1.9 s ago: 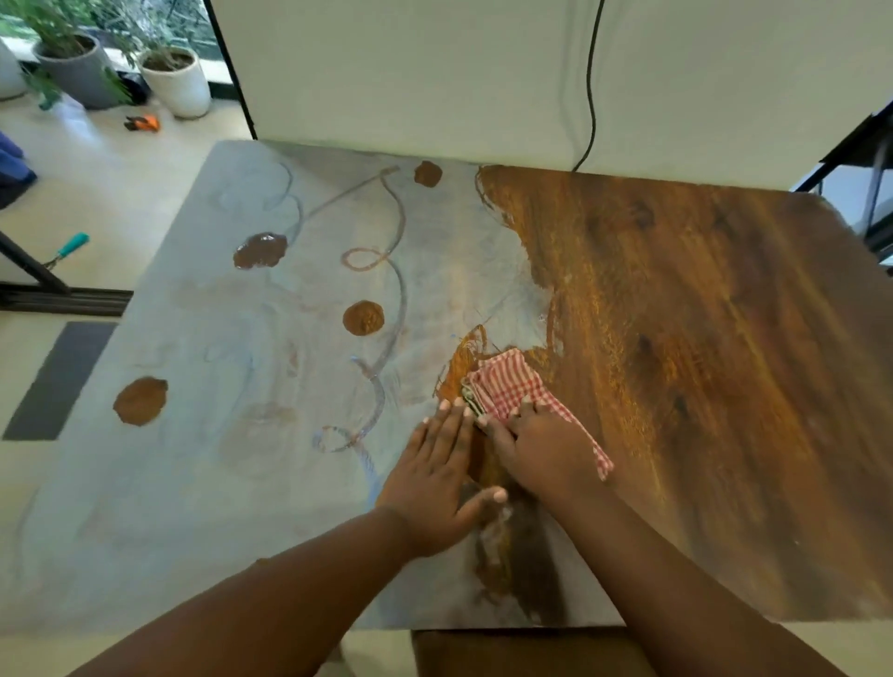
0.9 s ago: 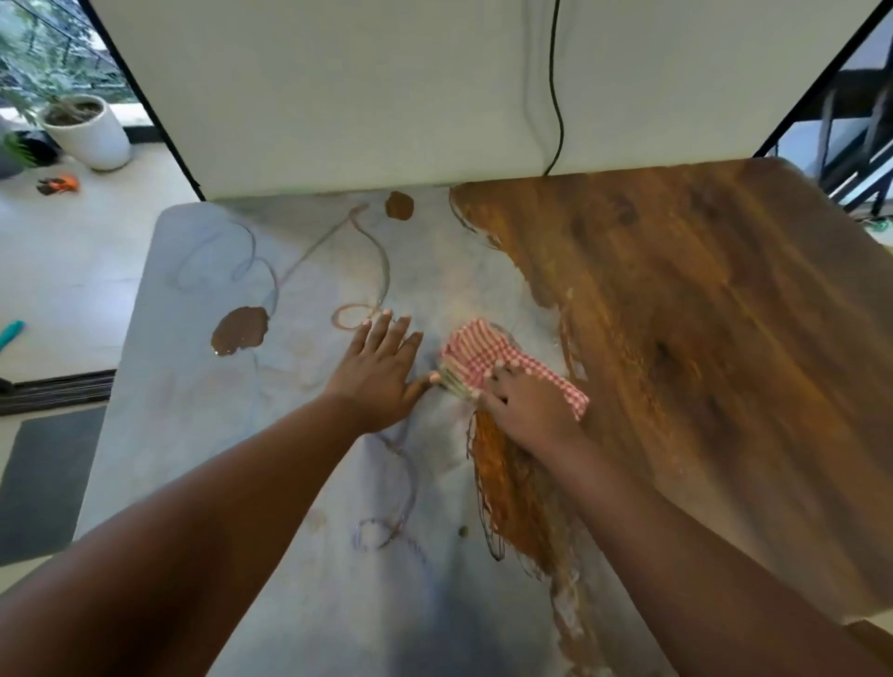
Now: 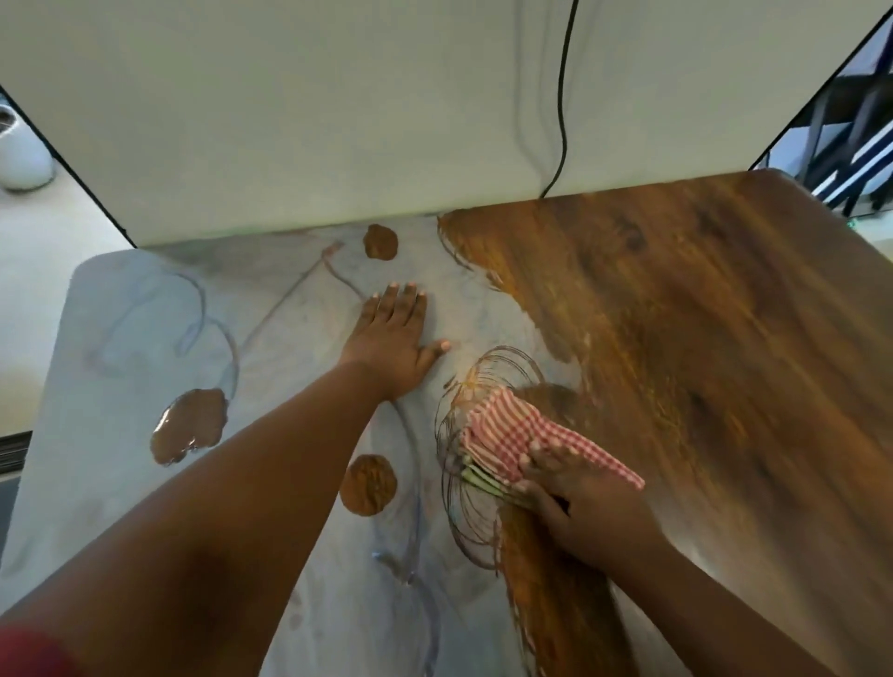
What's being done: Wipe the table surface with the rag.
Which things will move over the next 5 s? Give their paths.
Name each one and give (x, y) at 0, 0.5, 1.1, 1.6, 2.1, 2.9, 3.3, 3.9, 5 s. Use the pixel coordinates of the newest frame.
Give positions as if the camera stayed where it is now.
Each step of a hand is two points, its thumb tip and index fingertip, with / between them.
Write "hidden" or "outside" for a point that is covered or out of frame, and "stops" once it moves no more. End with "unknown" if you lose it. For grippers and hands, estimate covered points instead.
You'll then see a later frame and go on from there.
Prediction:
red and white checkered rag: (523, 444) (505, 384) (488, 335) (441, 254) (425, 245) (386, 226) (416, 221) (364, 234) (426, 330)
left hand: (442, 340)/(419, 289) (422, 326)/(422, 290) (421, 328)/(409, 282) (421, 326)/(411, 281) (418, 324)/(402, 271) (419, 328)/(394, 271) (425, 320)/(392, 268) (444, 323)/(385, 267) (348, 447)/(306, 383)
right hand: (526, 491)/(513, 451) (502, 421)/(497, 396) (482, 366)/(478, 343) (433, 282)/(434, 275) (439, 246)/(432, 221) (388, 232)/(367, 217) (415, 232)/(399, 214) (358, 245)/(340, 228) (407, 358)/(379, 330)

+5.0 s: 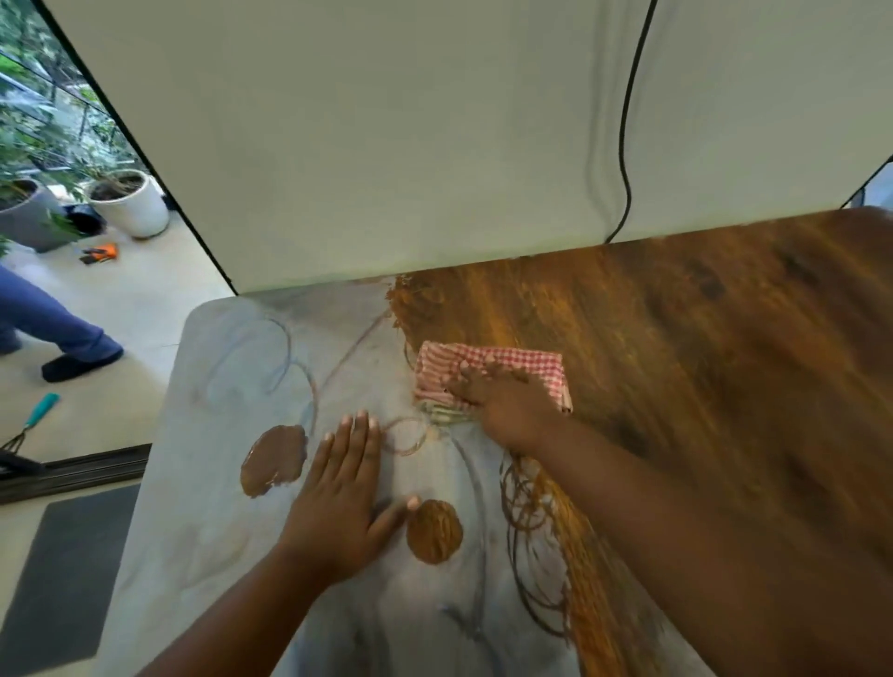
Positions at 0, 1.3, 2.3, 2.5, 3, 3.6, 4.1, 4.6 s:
red and white checkered rag: (491, 377) (597, 614) outside (654, 656) outside outside outside outside
left hand: (416, 493)/(376, 425) (403, 488)/(362, 418) (397, 481)/(362, 417) (398, 482)/(364, 416) (402, 490)/(363, 420) outside/(352, 612) outside/(346, 589) outside/(355, 588)
right hand: (472, 404)/(445, 374) (578, 645)/(533, 576) outside outside/(584, 604) outside outside outside outside

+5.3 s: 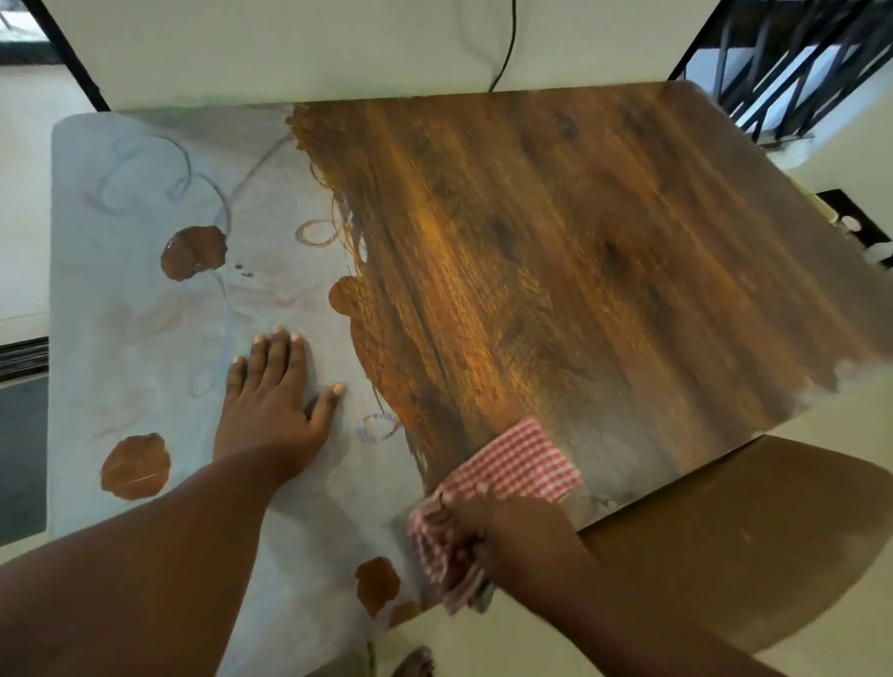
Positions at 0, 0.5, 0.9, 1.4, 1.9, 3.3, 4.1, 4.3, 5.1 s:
red and white checkered rag: (488, 500) (592, 489) (481, 524) (422, 389) (440, 452) (400, 265) (334, 182) (349, 208) (319, 134)
left hand: (333, 382)/(291, 328) (336, 382)/(293, 331) (337, 381)/(293, 330) (316, 376)/(289, 329) (311, 375)/(287, 325) (270, 296)/(257, 291) (265, 267)/(241, 229) (270, 272)/(247, 238) (177, 170)/(149, 135)
right hand: (469, 525)/(442, 517) (571, 508)/(538, 489) (457, 544)/(421, 514) (390, 406)/(367, 374) (399, 475)/(387, 475) (375, 275)/(354, 260) (299, 198)/(288, 195) (331, 232)/(305, 215) (288, 146)/(280, 135)

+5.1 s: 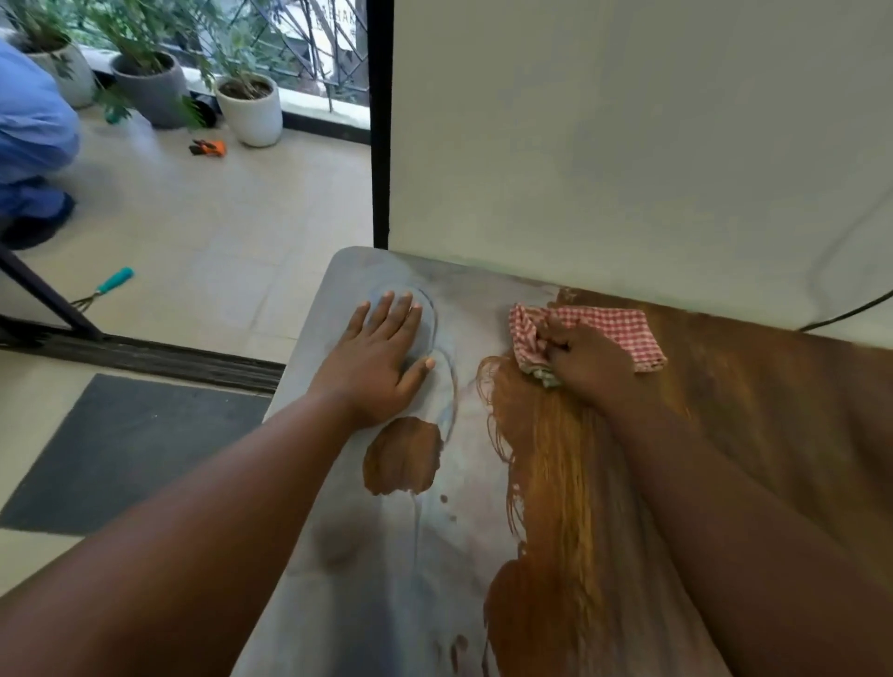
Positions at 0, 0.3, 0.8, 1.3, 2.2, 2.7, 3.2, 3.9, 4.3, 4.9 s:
red and white checkered rag: (583, 338) (554, 363) (572, 304) (505, 294) (510, 298) (423, 288) (396, 287) (395, 283) (482, 319) (405, 331)
left hand: (429, 355)/(415, 298) (426, 352)/(415, 291) (422, 350)/(417, 293) (420, 345)/(416, 292) (363, 340)/(335, 312) (358, 346)/(301, 291) (356, 347)/(305, 290) (368, 349)/(291, 284) (393, 377)/(297, 287) (390, 389)/(306, 287)
right hand: (543, 340)/(534, 319) (522, 384)/(507, 356) (529, 300)/(526, 275) (444, 279)/(455, 281) (458, 281)/(471, 269) (373, 302)/(373, 271) (346, 297)/(348, 266) (321, 279)/(325, 258) (419, 308)/(430, 282) (326, 343)/(321, 305)

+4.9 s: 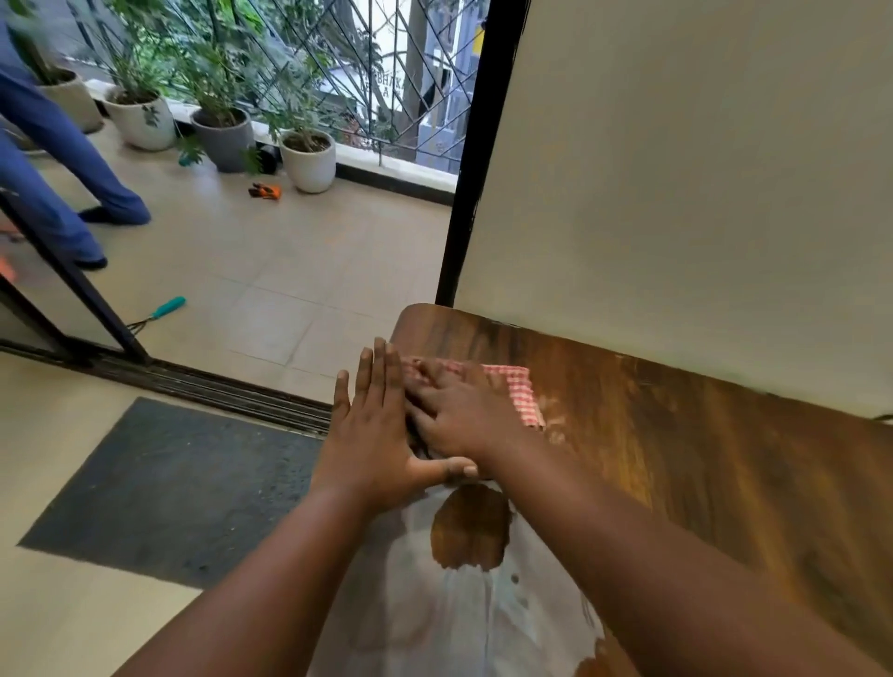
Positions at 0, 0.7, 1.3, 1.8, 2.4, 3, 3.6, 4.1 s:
red and white checkered rag: (477, 394) (482, 459) (531, 430) (594, 464) (594, 532) (521, 590) (388, 519) (386, 499)
left hand: (472, 458)/(388, 345) (430, 514)/(339, 410) (440, 532)/(346, 409) (438, 528)/(353, 411) (431, 523)/(355, 412) (369, 572)/(313, 458) outside/(255, 565) outside/(243, 564)
right hand: (401, 401)/(396, 361) (439, 467)/(432, 416) (507, 428)/(508, 389) (558, 455)/(565, 413) (542, 524)/(555, 472) (446, 574)/(459, 510) (316, 533)/(322, 465) (312, 518)/(318, 452)

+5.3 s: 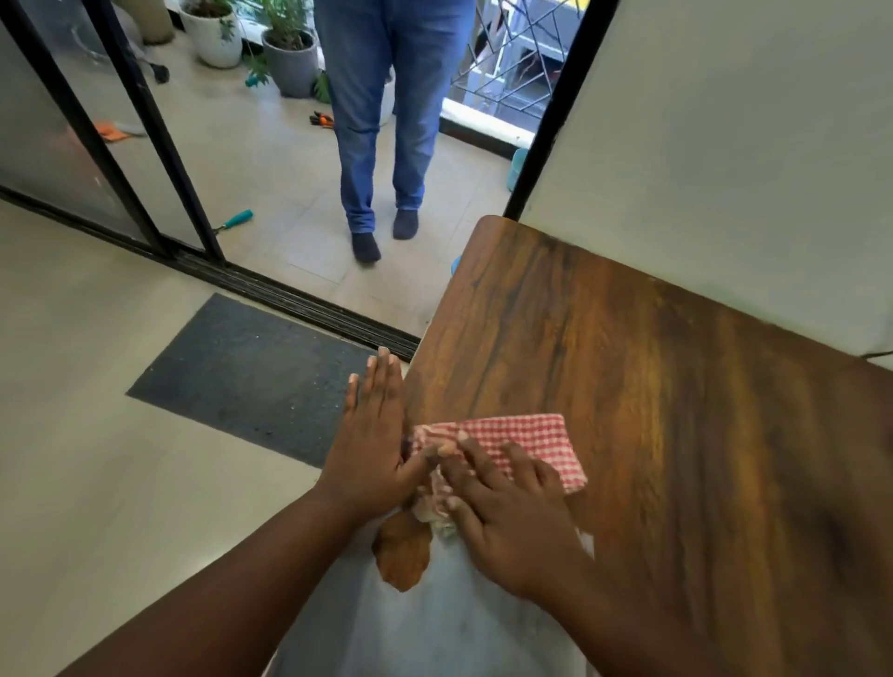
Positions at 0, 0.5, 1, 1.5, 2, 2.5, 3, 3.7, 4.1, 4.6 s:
red and white checkered rag: (495, 458) (512, 526) outside outside outside outside outside outside outside outside
left hand: (443, 436)/(395, 358) (453, 493)/(419, 400) (441, 651)/(403, 526) (437, 654)/(392, 524) (437, 651)/(396, 520) (436, 642)/(393, 518) (433, 637)/(392, 517) (431, 635)/(391, 516) (429, 636)/(394, 515) (380, 546)/(384, 482)
right hand: (453, 498)/(444, 462) (455, 559)/(449, 500) outside/(492, 630) outside/(476, 652) outside/(505, 637) outside outside outside outside/(414, 669) (423, 673)/(457, 601)

